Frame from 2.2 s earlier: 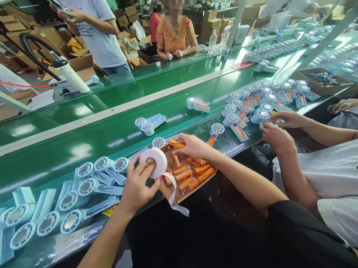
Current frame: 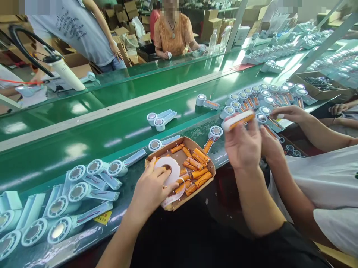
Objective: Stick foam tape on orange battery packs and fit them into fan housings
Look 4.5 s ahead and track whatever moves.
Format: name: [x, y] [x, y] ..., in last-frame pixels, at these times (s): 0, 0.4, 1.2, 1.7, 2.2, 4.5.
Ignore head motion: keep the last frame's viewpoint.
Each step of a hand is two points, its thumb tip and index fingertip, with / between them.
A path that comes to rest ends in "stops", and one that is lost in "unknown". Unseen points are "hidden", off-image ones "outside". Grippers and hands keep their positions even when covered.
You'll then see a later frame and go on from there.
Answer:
white foam tape roll: [167, 170] [171, 169] [171, 169] [171, 169] [171, 169] [153, 166]
orange battery pack: [239, 121] [209, 152] [195, 136] [181, 107] [189, 113] [176, 116]
light blue fan housing: [164, 121] [168, 117] [174, 118] [178, 117] [179, 118] [169, 116]
left hand: [175, 181]/[172, 174] [175, 123]/[172, 124] [170, 120]/[170, 124] [174, 119]/[172, 122] [179, 117]/[178, 119] [143, 179]/[152, 170]
right hand: [234, 124]/[240, 115] [215, 155]/[220, 150] [207, 151]/[206, 134] [184, 110]/[182, 100] [182, 111]/[182, 110] [166, 193]/[163, 180]

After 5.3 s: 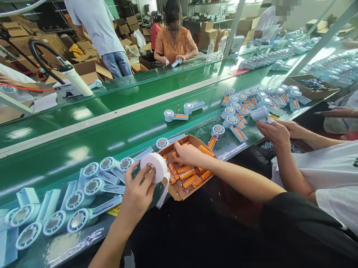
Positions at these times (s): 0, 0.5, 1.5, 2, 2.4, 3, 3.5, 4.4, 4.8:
white foam tape roll: [153, 167] [162, 165] hidden hidden hidden [175, 163] stops
orange battery pack: [175, 156] [186, 152] [233, 118] [242, 115] [249, 113] [258, 111] [174, 108] [162, 122] [162, 123]
light blue fan housing: [192, 107] [192, 107] [192, 107] [192, 107] [192, 107] [212, 93] [159, 126] [159, 124] [160, 123]
left hand: [150, 179]/[154, 173] [151, 176]/[167, 169] unknown
right hand: [175, 158]/[176, 149] [184, 159]/[190, 164] [220, 121]/[217, 116] [194, 163]/[183, 157] [197, 162]/[188, 155] [246, 128]/[246, 125] [173, 119]/[172, 112] [167, 128]/[164, 122] [164, 129]/[165, 125]

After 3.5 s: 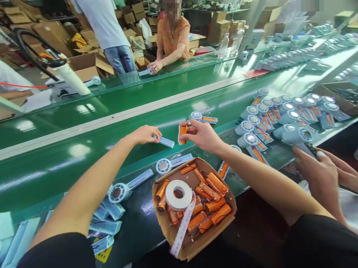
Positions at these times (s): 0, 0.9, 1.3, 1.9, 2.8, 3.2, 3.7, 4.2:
white foam tape roll: [179, 194] [179, 194] [179, 194] [173, 197] [140, 215] [151, 217] [162, 215] [154, 205]
orange battery pack: [183, 132] [166, 138] [166, 141] [178, 155] stops
orange battery pack: hidden hidden hidden hidden [177, 207] [186, 194] [179, 212] [176, 216]
light blue fan housing: [161, 139] [168, 136] [167, 137] [198, 126] stops
left hand: [156, 142]/[156, 143] [166, 132]/[166, 134] [171, 129]/[169, 132] [165, 213]/[175, 208] [128, 239]/[139, 228] [140, 239]/[151, 234] [149, 236]/[160, 226] [140, 232]/[155, 221]
right hand: [180, 140]/[178, 129] [171, 142]/[168, 133] [168, 144]/[169, 139] [195, 226]/[195, 224] [176, 209]/[175, 204] [188, 206]/[194, 188] [183, 227]/[180, 209] [201, 226]/[197, 220]

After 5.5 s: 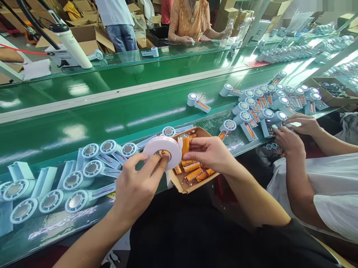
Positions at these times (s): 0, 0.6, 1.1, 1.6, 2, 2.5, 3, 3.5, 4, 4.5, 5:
white foam tape roll: [163, 152] [190, 162] [190, 162] [190, 162] [190, 162] [190, 162] [190, 162] [190, 162] [193, 156] [133, 157] [157, 161]
orange battery pack: [184, 146] [229, 129] [193, 109] [176, 100] [177, 105] [181, 109] [186, 109] [198, 108] stops
light blue fan housing: [173, 132] [177, 133] [173, 114] [171, 115] [174, 115] [177, 113] [180, 110] [186, 108] [190, 106] stops
left hand: [155, 164]/[168, 154] [171, 138]/[177, 134] [165, 118]/[158, 124] [164, 119]/[168, 121] [169, 117]/[171, 119] [171, 117]/[175, 119] [181, 112]/[179, 108] [188, 103]/[185, 102] [185, 170]/[193, 166] [139, 170]/[144, 162] [152, 174]/[162, 167]
right hand: [180, 160]/[177, 149] [224, 135]/[238, 116] unknown

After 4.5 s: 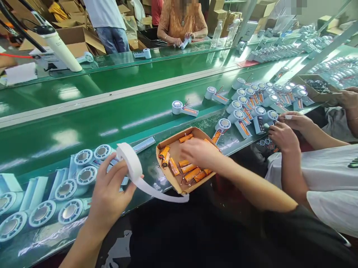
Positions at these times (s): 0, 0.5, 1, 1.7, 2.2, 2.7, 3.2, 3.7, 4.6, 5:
white foam tape roll: [129, 162] [155, 164] [158, 165] [154, 172] [161, 171] [166, 167] [180, 159] [184, 162] stops
orange battery pack: hidden [179, 138] [188, 150] [177, 176] [188, 159] [187, 157] [222, 129] [180, 115] [151, 124] [155, 121]
light blue fan housing: [139, 147] [139, 147] [139, 147] [139, 147] [139, 147] [139, 147] [139, 147] [147, 124] [144, 122] [154, 117]
left hand: [136, 174]/[141, 166] [150, 177]/[160, 170] [154, 176]/[161, 169] [158, 174]/[157, 177] [152, 178]/[165, 172] [160, 177]/[173, 173] [173, 169]/[178, 157] [142, 132]/[146, 133] [153, 118]/[155, 119] [162, 127]/[164, 120]
right hand: [181, 161]/[181, 163] [182, 142]/[177, 137] [192, 151]/[203, 147] [181, 181]/[172, 171] [190, 175]/[183, 154] [184, 165]/[186, 154] [223, 129]/[235, 114] [184, 120]/[190, 108] [155, 131]/[156, 128] [181, 140]/[179, 141]

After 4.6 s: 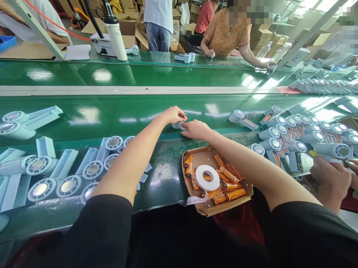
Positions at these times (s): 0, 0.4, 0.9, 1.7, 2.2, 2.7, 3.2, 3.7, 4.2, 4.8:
white foam tape roll: [208, 177] [208, 177] [205, 167] [170, 177] [185, 174] [202, 181] [211, 189] stops
orange battery pack: [183, 127] [193, 127] [218, 127] stops
orange battery pack: hidden hidden hidden [201, 158] [219, 172] [269, 161] [290, 189] [260, 153] [197, 116] [188, 122]
light blue fan housing: [179, 124] [208, 127] stops
light blue fan housing: [132, 145] [132, 145] [132, 145] [132, 145] [132, 145] [132, 145] [140, 158] [173, 119] [177, 123] [180, 122]
left hand: [184, 121]/[185, 122] [195, 134]/[198, 128] [195, 181]/[207, 179] [162, 183]/[175, 182] [181, 184]/[195, 179] [213, 192]/[211, 180] [145, 158]/[146, 153] [173, 122]/[168, 122] [173, 127]/[173, 127] [180, 118]/[180, 119]
right hand: [182, 134]/[183, 132] [221, 157]/[216, 156] [226, 208]/[206, 186] [198, 161]/[193, 156] [223, 171]/[214, 163] [272, 163]/[271, 160] [274, 188]/[291, 184] [249, 159]/[270, 144] [195, 117]/[196, 111] [186, 123]/[184, 120]

